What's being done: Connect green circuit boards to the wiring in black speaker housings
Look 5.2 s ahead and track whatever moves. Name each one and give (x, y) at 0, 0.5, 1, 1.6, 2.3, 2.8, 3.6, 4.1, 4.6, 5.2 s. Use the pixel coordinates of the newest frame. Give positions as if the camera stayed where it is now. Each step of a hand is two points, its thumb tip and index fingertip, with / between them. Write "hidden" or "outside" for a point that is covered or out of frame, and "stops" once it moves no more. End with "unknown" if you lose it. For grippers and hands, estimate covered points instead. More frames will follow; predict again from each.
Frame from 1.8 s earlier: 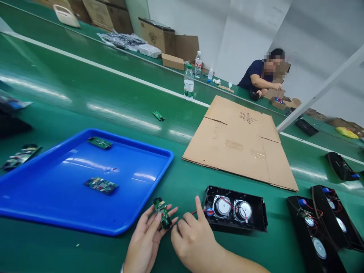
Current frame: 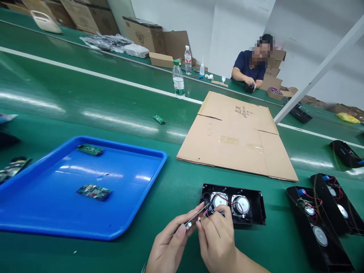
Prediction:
green circuit board: (197, 216) (199, 217) (208, 247) (221, 212) (224, 208) (227, 212) (217, 216) (224, 207) (226, 206) (226, 211)
left hand: (184, 225)/(195, 215) (196, 230)/(197, 220) (207, 257)/(215, 242) (222, 211)/(223, 210) (223, 208)/(229, 207) (224, 212)/(232, 218) (217, 217)/(222, 217) (224, 208)/(228, 204) (224, 208)/(229, 205) (225, 212)/(233, 214)
right hand: (203, 222)/(194, 227) (204, 222)/(198, 218) (236, 200)/(230, 199) (234, 210)/(230, 212) (231, 212)/(230, 220) (229, 212)/(225, 214) (225, 195)/(220, 195) (236, 213)/(233, 218) (234, 211)/(232, 220) (231, 212)/(226, 209)

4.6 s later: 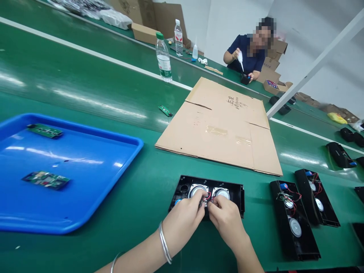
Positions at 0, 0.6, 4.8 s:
green circuit board: (204, 200) (203, 205) (286, 201)
left hand: (201, 202)/(208, 198) (200, 207)/(209, 208) unknown
right hand: (211, 206)/(209, 214) (208, 206)/(204, 203) (317, 187)/(331, 183)

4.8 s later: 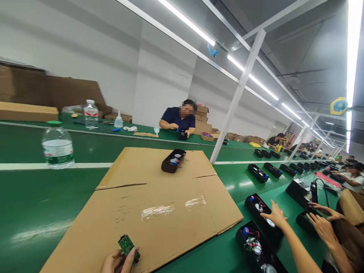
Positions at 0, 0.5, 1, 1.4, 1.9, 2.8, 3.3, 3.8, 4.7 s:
black speaker housing: (173, 161) (171, 161) (164, 187) (153, 228) outside outside stops
green circuit board: hidden hidden (105, 255) (92, 261) outside outside outside outside hidden
right hand: (265, 207)/(270, 197) (164, 173)/(166, 167) (164, 197)/(162, 191) (173, 218)/(173, 219) outside outside outside outside outside

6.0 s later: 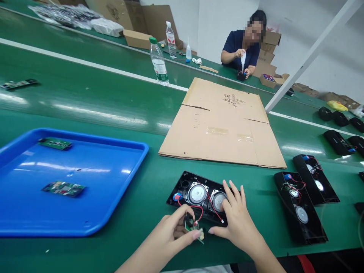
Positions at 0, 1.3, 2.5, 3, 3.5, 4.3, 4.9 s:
green circuit board: (194, 229) (198, 200) (189, 206) (192, 200) (194, 193) (198, 194) (202, 199)
left hand: (199, 228)/(196, 225) (196, 202)/(200, 194) (187, 208)/(194, 201) (192, 202)/(194, 195) (194, 196)/(195, 188) (193, 195)/(200, 188) (191, 200)/(205, 196)
right hand: (212, 229)/(220, 215) (206, 203)/(202, 208) (214, 196)/(209, 191) (211, 197)/(207, 200) (210, 201)/(202, 201) (204, 197)/(200, 202) (201, 198)/(198, 195)

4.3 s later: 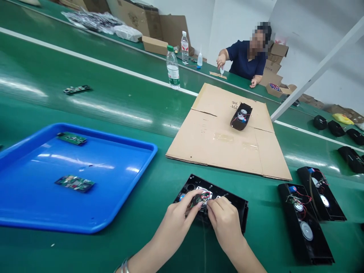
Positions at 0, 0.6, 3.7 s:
green circuit board: (200, 199) (204, 204) (295, 201)
black speaker housing: (241, 117) (241, 117) (228, 199)
left hand: (200, 201)/(206, 193) (197, 206)/(211, 203) (205, 190)/(210, 181)
right hand: (210, 203)/(204, 209) (206, 204)/(203, 200) (268, 226)/(264, 215)

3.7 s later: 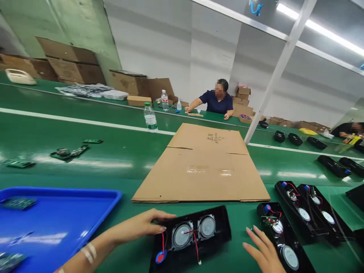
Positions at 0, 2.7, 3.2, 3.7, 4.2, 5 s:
black speaker housing: (191, 237) (188, 247) stops
green circuit board: hidden (115, 255) (145, 254) (133, 270) outside outside
left hand: (164, 232)/(177, 220) (99, 266)/(115, 254) (135, 261)/(137, 269) outside/(134, 255) outside/(141, 255) outside/(147, 263)

